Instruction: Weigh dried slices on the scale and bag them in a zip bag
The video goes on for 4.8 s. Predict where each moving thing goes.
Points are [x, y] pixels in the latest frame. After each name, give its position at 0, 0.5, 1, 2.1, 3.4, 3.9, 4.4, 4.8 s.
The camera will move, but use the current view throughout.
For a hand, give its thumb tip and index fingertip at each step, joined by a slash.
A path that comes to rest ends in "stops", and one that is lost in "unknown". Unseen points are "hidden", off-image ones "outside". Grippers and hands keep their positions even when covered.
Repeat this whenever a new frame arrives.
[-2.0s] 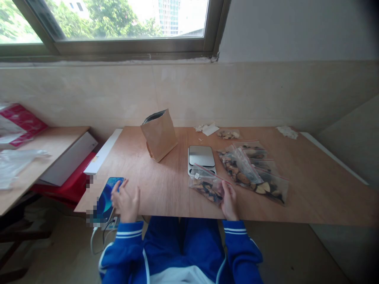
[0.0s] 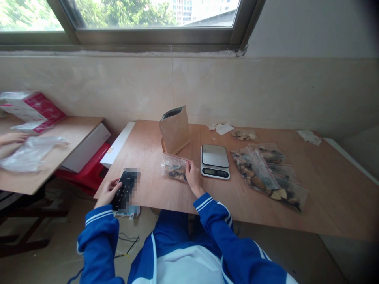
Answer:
small clear zip bag of dried slices: [175, 168] [175, 170] [175, 171] [178, 171] hidden [186, 172] [188, 173] [189, 174]
left hand: [122, 182]/[119, 180] [129, 184]/[118, 179] [122, 186]/[118, 181] [180, 167]/[180, 173] unknown
right hand: [187, 162]/[186, 162] [187, 164]/[186, 164] [186, 164]/[185, 164] [187, 171]/[182, 175] [193, 170]/[193, 165] [191, 170]/[186, 167] [188, 169]/[185, 159] [183, 168]/[182, 162]

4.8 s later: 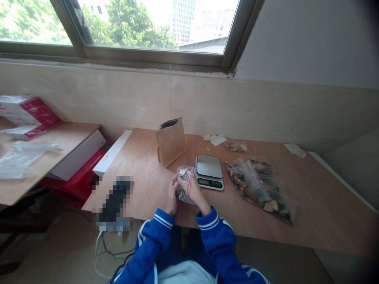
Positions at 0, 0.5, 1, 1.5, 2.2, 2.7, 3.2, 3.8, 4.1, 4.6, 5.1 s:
small clear zip bag of dried slices: [184, 185] [182, 185] [181, 186] [180, 187] [175, 187] [174, 185] [175, 184] [175, 185] [175, 185] [175, 186] [186, 181]
handful of dark brown dried slices: hidden hidden [182, 190] [182, 186] [185, 182] [193, 118] [179, 123] [174, 118] [175, 124] hidden hidden
left hand: [178, 181]/[179, 173] [174, 180]/[178, 176] [174, 182]/[177, 179] [173, 180]/[179, 179] [170, 179]/[177, 178] [169, 180]/[173, 175] [169, 181]/[173, 176] [169, 180]/[173, 176] [169, 180]/[173, 176] [169, 181]/[173, 177] [150, 184]/[150, 177]
right hand: [178, 178]/[177, 172] [180, 184]/[180, 176] [174, 193]/[173, 184] [177, 187]/[175, 181] [177, 179]/[178, 182] [191, 109]/[191, 112] [173, 119]/[174, 122] [168, 113]/[170, 117] [169, 117]/[171, 127] [185, 165]/[184, 161] [189, 176]/[186, 175]

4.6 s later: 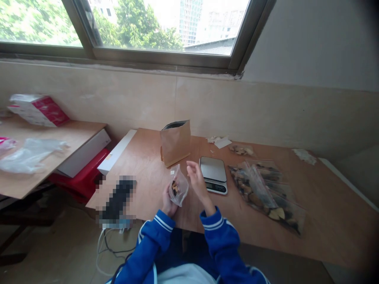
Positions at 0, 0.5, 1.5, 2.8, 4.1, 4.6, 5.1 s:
small clear zip bag of dried slices: [178, 187] [189, 183] [184, 186] [184, 187] [185, 182] [188, 183] [188, 183]
left hand: [172, 182]/[176, 178] [153, 184]/[153, 177] unknown
right hand: [188, 167]/[187, 163] [192, 178]/[190, 176] [189, 183]/[186, 180] [189, 185]/[186, 182] [189, 176]/[186, 174] [193, 176]/[190, 176] [194, 176]/[190, 176]

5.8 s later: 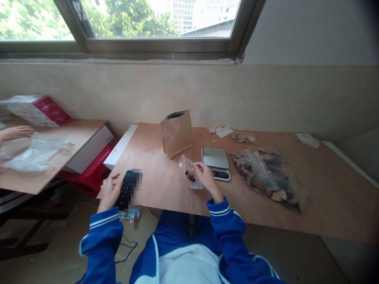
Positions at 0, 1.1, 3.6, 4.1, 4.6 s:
small clear zip bag of dried slices: [190, 174] [189, 167] [186, 167] hidden hidden
left hand: [125, 178]/[122, 175] [181, 161]/[186, 159] [179, 160]/[180, 158] unknown
right hand: [194, 165]/[191, 166] [191, 172]/[188, 167] [184, 174]/[179, 169] [188, 172]/[180, 169] [194, 170]/[185, 163]

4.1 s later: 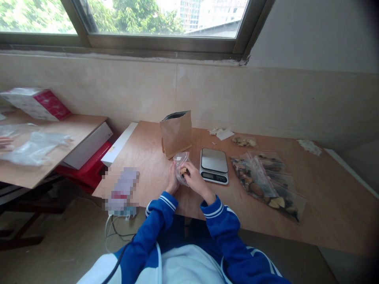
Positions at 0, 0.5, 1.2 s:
handful of tan dried slices: [185, 172] [189, 168] [200, 135]
right hand: [186, 173]/[178, 170] [192, 172]/[183, 164] [199, 136]/[198, 132]

